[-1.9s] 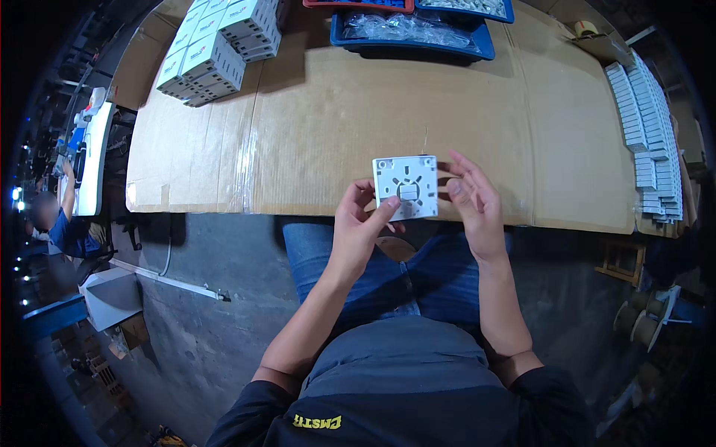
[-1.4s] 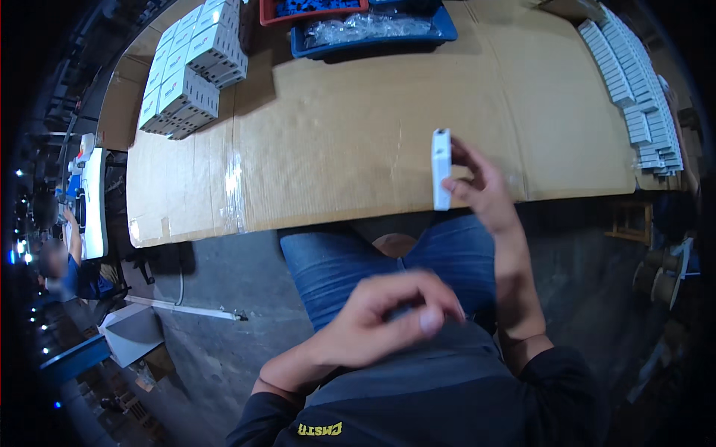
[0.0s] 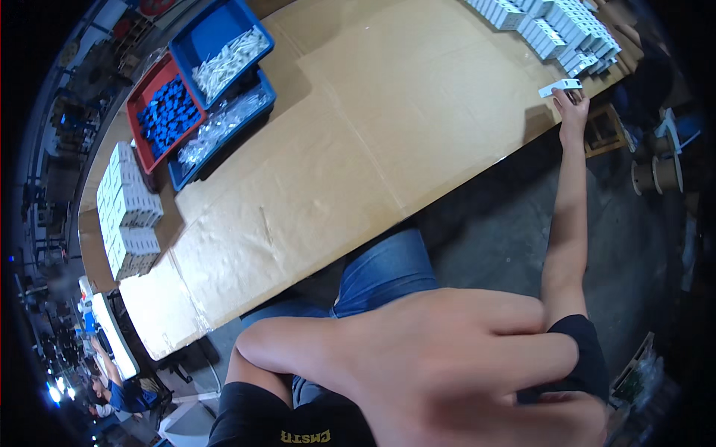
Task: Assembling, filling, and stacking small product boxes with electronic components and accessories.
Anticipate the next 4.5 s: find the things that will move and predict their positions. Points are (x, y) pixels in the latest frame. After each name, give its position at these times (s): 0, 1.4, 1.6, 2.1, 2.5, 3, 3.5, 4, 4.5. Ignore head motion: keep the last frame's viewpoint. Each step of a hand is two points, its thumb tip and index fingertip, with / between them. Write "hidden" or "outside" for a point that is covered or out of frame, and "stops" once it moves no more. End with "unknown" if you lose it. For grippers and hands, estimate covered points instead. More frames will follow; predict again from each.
white square plastic box: (560, 88) (543, 18) (556, 19) hidden hidden hidden hidden hidden hidden
left hand: (535, 398)/(529, 395) (345, 222)/(339, 227) (341, 211)/(345, 218) (315, 216)/(329, 230) (220, 263)/(234, 269) (191, 284)/(183, 286) (201, 277)/(189, 275) (216, 287)/(201, 281) (225, 285)/(212, 280)
right hand: (554, 86)/(568, 82) (527, 15)/(542, 21) (542, 22)/(555, 24) (433, 127)/(429, 118) (431, 129)/(427, 124) (436, 91)/(431, 87) (138, 131)/(143, 129) (130, 129)/(135, 128) (154, 139)/(160, 132)

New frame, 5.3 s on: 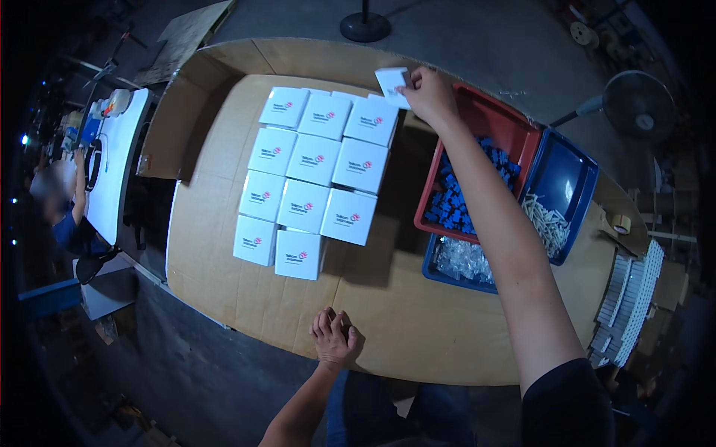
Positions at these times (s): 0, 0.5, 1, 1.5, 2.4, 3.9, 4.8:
white plastic box base: (395, 87) (494, 188) (498, 347) (465, 393) (446, 404) (432, 390) (431, 396)
white plastic box lid: (393, 86) (491, 199) (492, 347) (466, 394) (452, 405) (436, 389) (428, 395)
left hand: (352, 329)/(339, 312) (344, 326)/(331, 309) (340, 314)/(330, 304) (447, 392)/(459, 381) (443, 403)/(454, 390) (433, 395)/(433, 370) (435, 415)/(429, 379)
right hand: (398, 89)/(411, 82) (510, 210)/(521, 192) (515, 346)/(517, 331) (481, 395)/(486, 385) (432, 420)/(460, 404) (433, 405)/(441, 386) (440, 399)/(432, 380)

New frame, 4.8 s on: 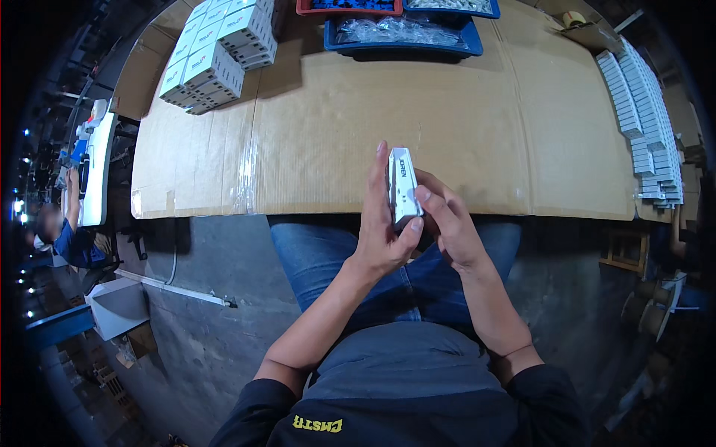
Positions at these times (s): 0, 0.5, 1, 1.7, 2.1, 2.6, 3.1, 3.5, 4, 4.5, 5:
white plastic box base: (403, 188) (387, 204) (383, 206) (398, 203) (401, 204) (406, 188) (391, 181) (386, 185) (392, 184) (390, 185) (409, 187)
white plastic box lid: (397, 188) (396, 201) (395, 199) (416, 206) (419, 204) (416, 186) (403, 181) (398, 184) (404, 183) (400, 184) (413, 184)
left hand: (426, 222)/(378, 145) (391, 243)/(375, 165) (373, 248)/(374, 170) (386, 189)/(428, 189) (391, 190)/(428, 188) (411, 193)/(390, 155) (396, 185)/(400, 169) (392, 189)/(398, 174) (397, 188)/(409, 176) (394, 192)/(400, 172) (421, 218)/(392, 155)
right hand: (422, 188)/(400, 175) (387, 214)/(386, 183) (398, 213)/(387, 180) (396, 244)/(407, 170) (407, 256)/(414, 171) (434, 196)/(430, 151) (413, 211)/(410, 172) (409, 214)/(406, 177) (417, 209)/(412, 176) (414, 212)/(403, 180) (421, 197)/(415, 170)

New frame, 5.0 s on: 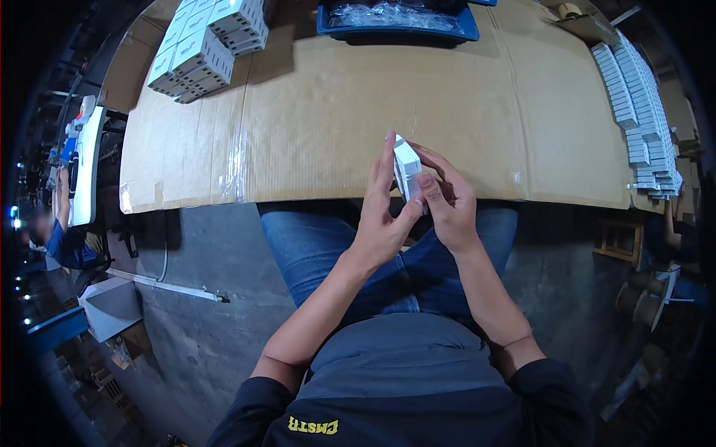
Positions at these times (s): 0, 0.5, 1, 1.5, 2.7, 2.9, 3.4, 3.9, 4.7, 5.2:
white plastic box base: (406, 168) (409, 172) (404, 173) (379, 163) (377, 181) (374, 184) (369, 194) (366, 170) (400, 196) (386, 140)
white plastic box lid: (411, 164) (416, 165) (412, 172) (388, 161) (385, 176) (383, 181) (382, 186) (381, 172) (424, 186) (442, 128)
left hand: (420, 199)/(388, 135) (422, 205)/(394, 141) (414, 205)/(384, 135) (385, 175)/(361, 135) (390, 226)/(351, 141) (376, 213)/(363, 150) (358, 217)/(361, 158) (375, 205)/(358, 140) (375, 175)/(421, 177) (391, 160)/(362, 117)
right hand: (420, 177)/(412, 151) (426, 181)/(416, 175) (410, 181)/(406, 157) (391, 198)/(391, 163) (382, 193)/(380, 165) (384, 201)/(382, 171) (386, 207)/(381, 172) (392, 209)/(394, 160) (420, 229)/(420, 161) (434, 136)/(457, 126)

